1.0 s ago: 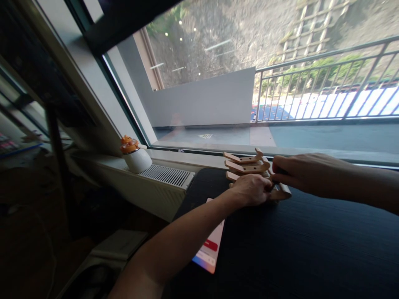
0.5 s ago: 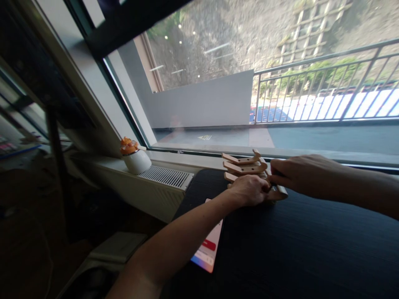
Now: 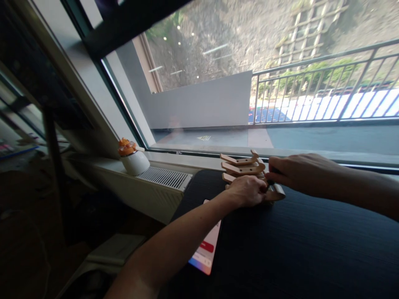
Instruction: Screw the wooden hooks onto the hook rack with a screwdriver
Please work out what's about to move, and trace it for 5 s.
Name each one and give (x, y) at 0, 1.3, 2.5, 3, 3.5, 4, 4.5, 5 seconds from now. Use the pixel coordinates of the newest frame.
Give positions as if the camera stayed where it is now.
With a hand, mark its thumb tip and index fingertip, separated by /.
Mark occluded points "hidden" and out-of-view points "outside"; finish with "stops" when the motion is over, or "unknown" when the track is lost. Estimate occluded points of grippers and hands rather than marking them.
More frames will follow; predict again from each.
small black screwdriver: (271, 175) (272, 177) (275, 178) (273, 177) (270, 176) (319, 154) (291, 156) (275, 170)
left hand: (268, 197)/(267, 195) (261, 193)/(266, 196) (266, 195)/(265, 195) (267, 196)/(266, 195) (266, 195)/(264, 196) (265, 196)/(268, 195) (266, 201)/(263, 194) (256, 194)/(256, 197)
right hand: (269, 173)/(279, 179) (273, 177)/(280, 181) (276, 178)/(283, 183) (274, 178)/(282, 184) (268, 177)/(271, 179) (299, 149)/(298, 150) (286, 158)/(277, 157) (272, 160)/(269, 160)

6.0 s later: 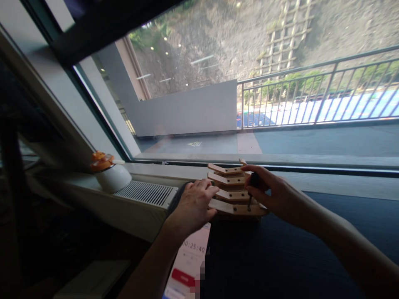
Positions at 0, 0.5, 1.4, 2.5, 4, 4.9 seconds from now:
wooden hook rack: (236, 195) (231, 195) (229, 202) (257, 219) (267, 244) (268, 245)
small black screwdriver: (252, 187) (255, 183) (255, 174) (256, 173) (242, 187) (244, 185)
left hand: (216, 207)/(221, 191) (234, 225)/(229, 219) (214, 184)/(211, 181) (233, 228)/(238, 228) (236, 211)/(238, 204) (235, 211)/(238, 203)
right hand: (247, 186)/(240, 171) (252, 185)/(248, 177) (256, 170)/(248, 165) (259, 168)/(252, 164) (247, 184)/(233, 173) (247, 182)/(237, 169)

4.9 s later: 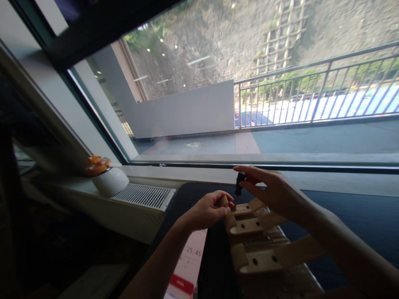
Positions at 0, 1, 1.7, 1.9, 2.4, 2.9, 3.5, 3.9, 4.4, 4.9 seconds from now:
small black screwdriver: (239, 186) (237, 187) (236, 188) (236, 187) (236, 188) (236, 187) (229, 187) (229, 187) (231, 187) (233, 188)
left hand: (231, 212)/(234, 204) (231, 210)/(234, 202) (231, 205)/(235, 200) (231, 206)/(234, 200) (232, 206)/(232, 191) (236, 212)/(232, 206) (234, 211)/(233, 209) (234, 211)/(233, 209) (237, 210)/(236, 206) (240, 202)/(238, 200)
right hand: (242, 183)/(232, 170) (242, 180)/(231, 173) (241, 183)/(229, 174) (239, 184)/(229, 174) (236, 184)/(231, 177) (235, 183)/(232, 178) (228, 186)/(222, 182) (231, 185)/(220, 177) (233, 184)/(224, 178) (234, 183)/(228, 178)

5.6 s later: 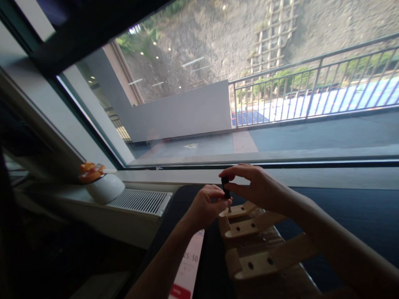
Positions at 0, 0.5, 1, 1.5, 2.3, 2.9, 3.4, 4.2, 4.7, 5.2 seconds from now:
small black screwdriver: (226, 190) (226, 190) (226, 190) (226, 190) (228, 190) (227, 190) (221, 190) (218, 189) (215, 187) (218, 190)
left hand: (232, 201)/(232, 204) (231, 199)/(229, 199) (230, 196)/(226, 199) (231, 196)/(229, 197) (233, 198)/(231, 197) (232, 197)/(233, 195) (228, 195)/(231, 199) (223, 194)/(227, 202) (220, 193)/(224, 202) (222, 198)/(224, 207)
right hand: (227, 185)/(219, 179) (227, 184)/(219, 179) (228, 185)/(220, 179) (228, 184)/(217, 175) (226, 187)/(224, 183) (228, 187)/(221, 181) (227, 189)/(214, 172) (244, 201)/(243, 207) (243, 201)/(242, 208) (222, 186)/(207, 177)

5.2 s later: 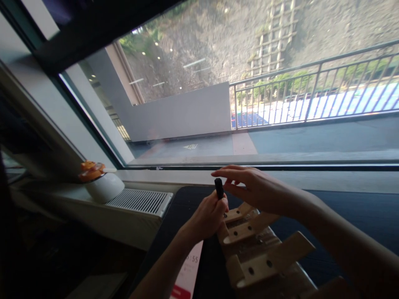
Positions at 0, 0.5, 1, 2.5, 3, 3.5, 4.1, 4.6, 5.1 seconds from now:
wooden hook rack: (257, 248) (258, 251) (265, 259) (261, 266) (260, 267) (258, 267) stops
small black screwdriver: (220, 191) (223, 194) (224, 195) (223, 217) (222, 210) (218, 212) stops
left hand: (224, 199)/(227, 209) (227, 200)/(230, 207) (230, 201)/(235, 208) (230, 236)/(227, 236) (231, 231)/(226, 235) (229, 234)/(223, 239) (229, 233)/(220, 237) (232, 231)/(223, 236) (233, 232)/(223, 238)
right hand: (225, 187)/(211, 178) (222, 186)/(211, 186) (228, 195)/(212, 184) (222, 209)/(208, 208) (220, 207)/(215, 202) (215, 210)/(208, 204) (215, 210)/(206, 205) (220, 209)/(211, 204) (220, 209)/(213, 204)

